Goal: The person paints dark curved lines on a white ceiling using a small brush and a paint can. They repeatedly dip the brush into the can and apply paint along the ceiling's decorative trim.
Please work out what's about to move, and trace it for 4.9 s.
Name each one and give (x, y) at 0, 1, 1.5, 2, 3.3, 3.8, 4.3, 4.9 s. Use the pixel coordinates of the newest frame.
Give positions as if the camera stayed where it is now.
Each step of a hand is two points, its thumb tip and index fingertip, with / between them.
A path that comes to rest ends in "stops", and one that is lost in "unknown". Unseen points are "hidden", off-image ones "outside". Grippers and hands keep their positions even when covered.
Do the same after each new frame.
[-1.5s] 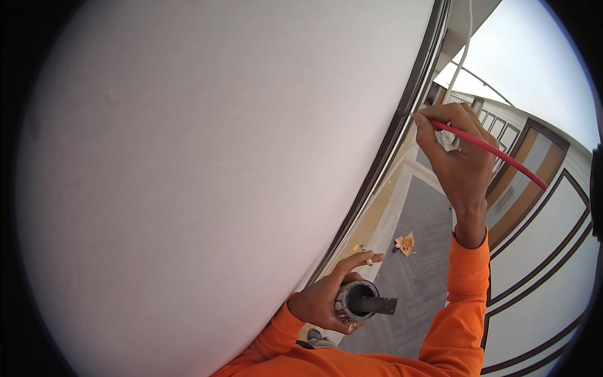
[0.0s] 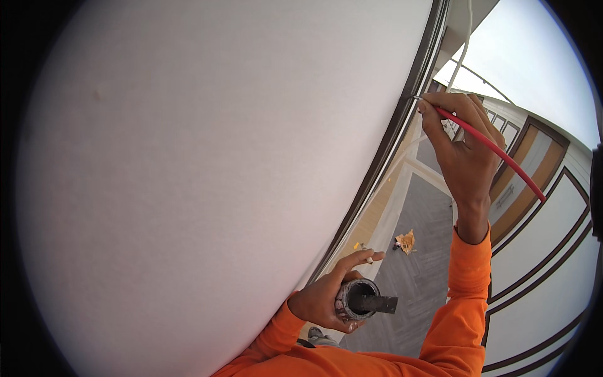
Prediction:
red-handled paintbrush: (485, 139) (489, 152) (471, 159) (473, 157) (462, 145) (464, 144) (468, 135) (484, 163)
right hand: (424, 108)/(429, 106) (433, 122)/(437, 114) (426, 128)/(427, 120) (426, 134)/(428, 126) (420, 127)/(422, 120) (423, 127)/(423, 120) (428, 118)/(426, 111) (450, 140)/(454, 134)

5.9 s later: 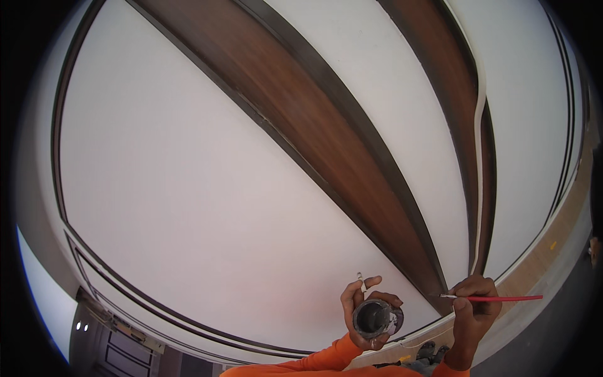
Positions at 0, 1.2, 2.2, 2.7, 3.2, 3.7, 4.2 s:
red-handled paintbrush: (492, 299) (467, 351) (467, 319) (502, 201) (385, 36) (363, 34) (362, 41)
small paint can with metal stirrer: (377, 319) (411, 341) (387, 349) (321, 322) (276, 316) stops
cigarette: (362, 282) (400, 304) (372, 312) (281, 293) (236, 303) stops
left hand: (389, 332)/(358, 281) (437, 372)/(394, 306) (414, 370)/(366, 313) (347, 336)/(277, 289) (285, 317)/(231, 300) stops
right hand: (455, 296)/(465, 291) (424, 353)/(419, 351) (455, 326)/(466, 312) (493, 198)/(488, 187) (323, 38)/(316, 38) (281, 56)/(281, 56) (284, 71)/(280, 69)

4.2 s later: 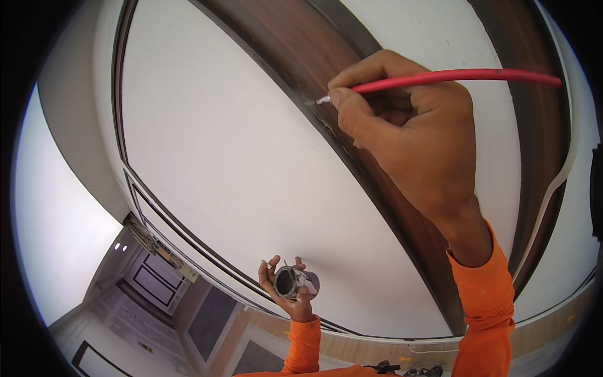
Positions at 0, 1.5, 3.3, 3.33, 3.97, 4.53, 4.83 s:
red-handled paintbrush: (433, 77) (403, 55) (394, 64) (393, 68) (392, 69) (392, 113) (469, 227)
small paint can with metal stirrer: (296, 284) (296, 284) (295, 285) (294, 285) (294, 285) (305, 319) (264, 343)
cigarette: (267, 265) (269, 263) (271, 262) (271, 262) (272, 262) (311, 284) (295, 338)
left hand: (306, 288)/(263, 262) (304, 290)/(266, 260) (304, 293)/(267, 261) (303, 294)/(267, 262) (302, 294)/(268, 261) (307, 343)/(307, 286) (273, 347)/(285, 326)
right hand: (343, 98)/(340, 92) (352, 86)/(353, 85) (356, 97)/(359, 97) (357, 101)/(360, 101) (353, 100)/(358, 100) (368, 111)/(363, 104) (462, 220)/(454, 194)

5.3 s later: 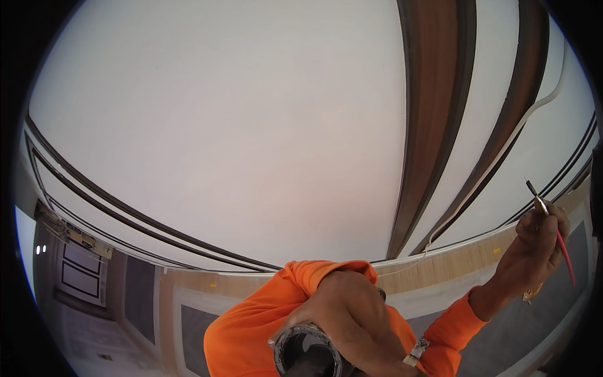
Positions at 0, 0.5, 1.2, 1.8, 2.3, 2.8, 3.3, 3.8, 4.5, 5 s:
red-handled paintbrush: (554, 229) (550, 269) hidden hidden (522, 339) (479, 280) (457, 280) (479, 277) (530, 179) (543, 94)
small paint can with metal stirrer: (308, 352) (284, 346) (382, 328) (465, 287) (456, 256) (434, 258) (414, 265) (421, 267) (368, 199) (333, 201)
cigarette: (415, 354) (391, 371) (443, 372) hidden hidden hidden hidden hidden hidden hidden
left hand: (322, 357)/(366, 362) (294, 358)/(337, 371) (361, 337)/(428, 354) (433, 275)/(498, 309) (437, 286)/(491, 226) (422, 292)/(455, 214) (406, 295)/(438, 218) (412, 296)/(442, 216) (382, 217)/(349, 143) (337, 212)/(294, 150)
right hand: (553, 223)/(548, 205) (550, 263)/(547, 246) unknown

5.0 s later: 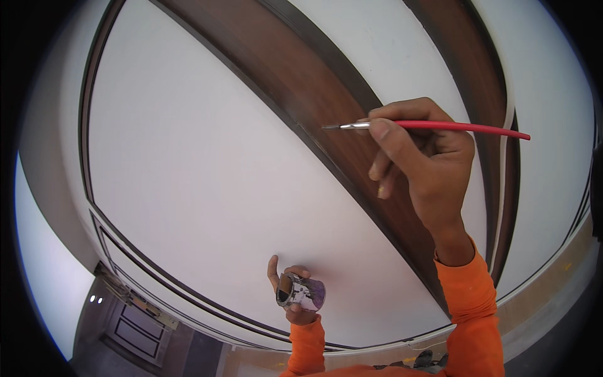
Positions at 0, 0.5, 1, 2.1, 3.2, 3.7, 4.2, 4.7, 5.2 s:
red-handled paintbrush: (428, 124) (397, 110) (383, 118) (384, 100) stops
left hand: (295, 301)/(273, 257) (289, 304)/(267, 261) (290, 304)/(267, 262) (292, 303)/(264, 260) stops
right hand: (380, 124)/(378, 120) (319, 110)/(318, 103) (311, 124)/(308, 118) (309, 123)/(308, 120) (315, 130)/(313, 130) (310, 125)/(308, 126) (309, 126)/(305, 124) (308, 122)/(308, 121) (308, 125)/(305, 125)

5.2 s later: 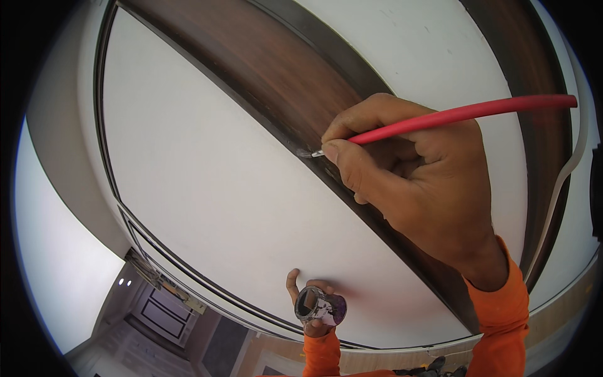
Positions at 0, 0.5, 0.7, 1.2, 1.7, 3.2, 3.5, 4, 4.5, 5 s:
red-handled paintbrush: (441, 118) (436, 108) (438, 109) (440, 109) (444, 110) (447, 138) (450, 141) (461, 149) (462, 164) (461, 169)
right hand: (343, 145)/(339, 144) (341, 142)/(338, 143) (345, 142)/(341, 140) (344, 139)/(340, 137) (350, 161)/(350, 157) (365, 178)/(363, 177) (363, 177)/(363, 179) (382, 190)/(381, 192) (390, 208)/(389, 201) (394, 215)/(392, 211)

